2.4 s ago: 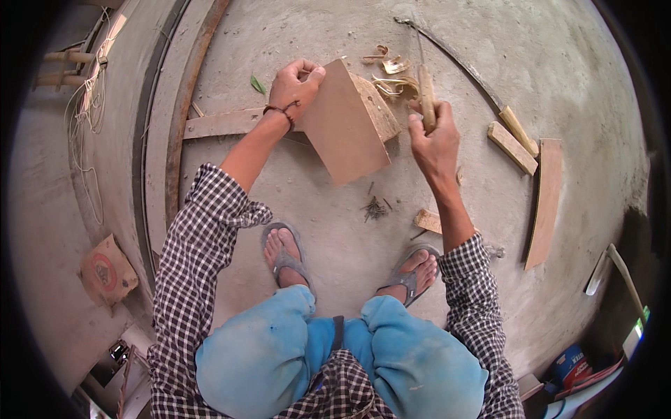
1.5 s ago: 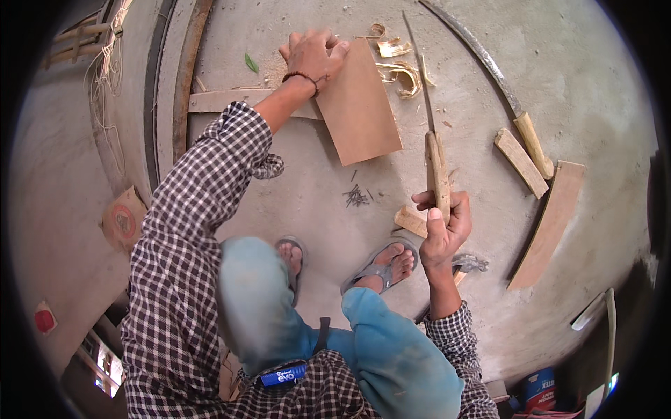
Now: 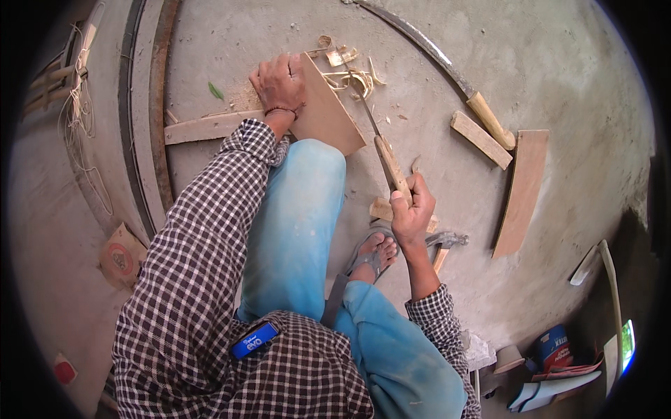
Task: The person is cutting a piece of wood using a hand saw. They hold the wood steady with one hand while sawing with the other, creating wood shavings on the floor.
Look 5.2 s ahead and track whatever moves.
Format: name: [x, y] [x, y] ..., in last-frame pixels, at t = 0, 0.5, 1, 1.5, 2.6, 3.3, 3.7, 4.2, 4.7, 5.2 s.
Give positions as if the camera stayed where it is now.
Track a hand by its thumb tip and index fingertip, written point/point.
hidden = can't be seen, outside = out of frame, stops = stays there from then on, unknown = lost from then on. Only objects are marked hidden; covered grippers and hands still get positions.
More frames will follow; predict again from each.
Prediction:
hand saw with wooden handle: [380, 138] [358, 131] [346, 127] [338, 117] [350, 130] [339, 113] [337, 115] [355, 142] [323, 88] [321, 85]
left hand: [299, 57]/[292, 62] [302, 58]/[298, 61] [305, 57]/[302, 60] [308, 61]/[305, 65] [305, 61]/[303, 62] [311, 64]/[309, 68] [309, 64]/[306, 67] [304, 61]/[301, 66] [311, 59]/[308, 66] [310, 59]/[306, 66]
right hand: [395, 191]/[404, 197] [375, 186]/[387, 188] [362, 169]/[370, 164] [352, 161]/[347, 134] [364, 170]/[356, 143] [358, 154]/[351, 125] [355, 161]/[348, 133] [365, 190]/[359, 160] [349, 147]/[341, 114] [345, 144]/[336, 109]

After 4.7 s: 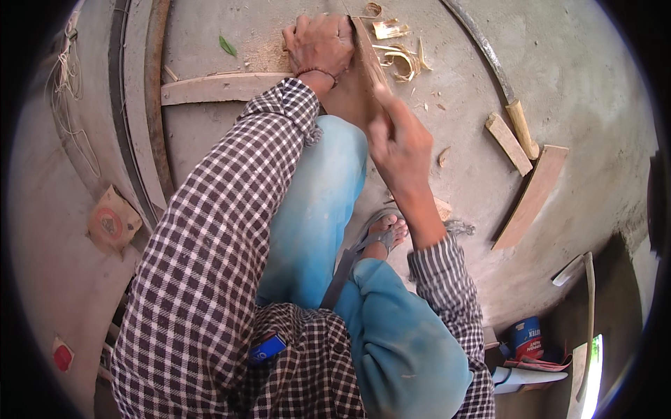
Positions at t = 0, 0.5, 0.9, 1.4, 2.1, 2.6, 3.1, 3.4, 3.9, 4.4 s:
hand saw with wooden handle: [365, 58] [364, 54] [365, 65] [394, 132] [385, 116] [393, 133] [377, 81] [399, 135] [385, 98] [377, 84]
left hand: [345, 22]/[338, 29] [343, 22]/[335, 28] [338, 23]/[332, 29] [335, 21]/[326, 27] [334, 23]/[324, 30] [332, 25]/[322, 33] [343, 21]/[332, 28] stops
right hand: [384, 129]/[384, 92] [379, 125]/[379, 86] [383, 133]/[384, 98] [398, 190]/[400, 158] [394, 174]/[394, 141] [393, 178]/[395, 146] [383, 139]/[385, 104] [398, 185]/[401, 153] [392, 153]/[393, 117] [385, 142]/[385, 104]

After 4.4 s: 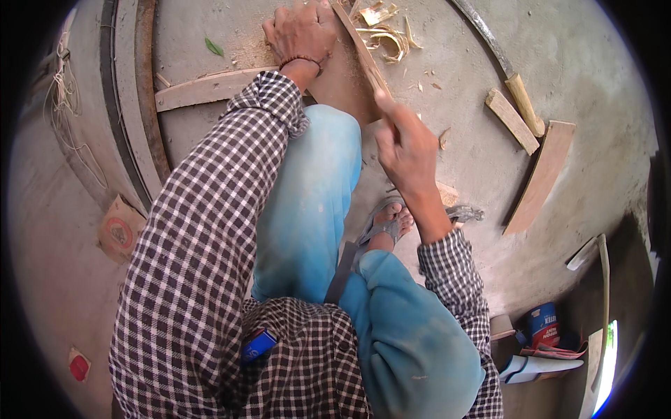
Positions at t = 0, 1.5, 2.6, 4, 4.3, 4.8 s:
hand saw with wooden handle: [367, 65] [371, 77] [406, 146] [379, 93] [389, 120] [391, 103]
right hand: [382, 126]/[377, 86] [392, 143]/[386, 105] [412, 198]/[412, 167] [392, 151]/[389, 118] [407, 187]/[406, 156] [399, 139]/[396, 118]

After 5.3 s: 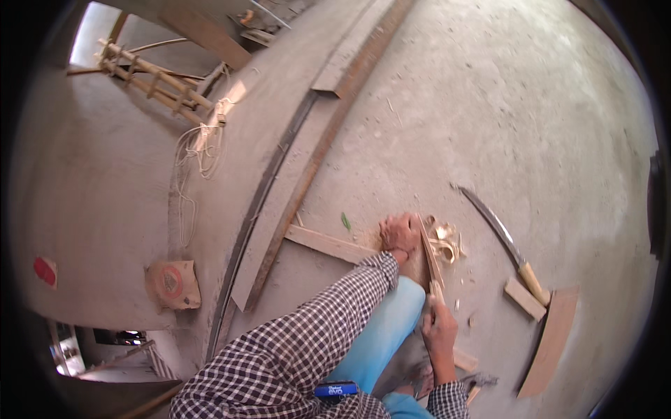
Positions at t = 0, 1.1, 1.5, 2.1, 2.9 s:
hand saw with wooden handle: [434, 281] [438, 304] [435, 297] [440, 308] [446, 325]
left hand: [415, 217]/[409, 220] [408, 212]/[403, 214] [408, 213]/[402, 215] [404, 209]/[397, 208] [403, 204]/[396, 206]
right hand: [428, 314]/[432, 297] [435, 337]/[439, 317] [435, 333]/[437, 313] [436, 341]/[439, 321] [439, 359]/[446, 339]

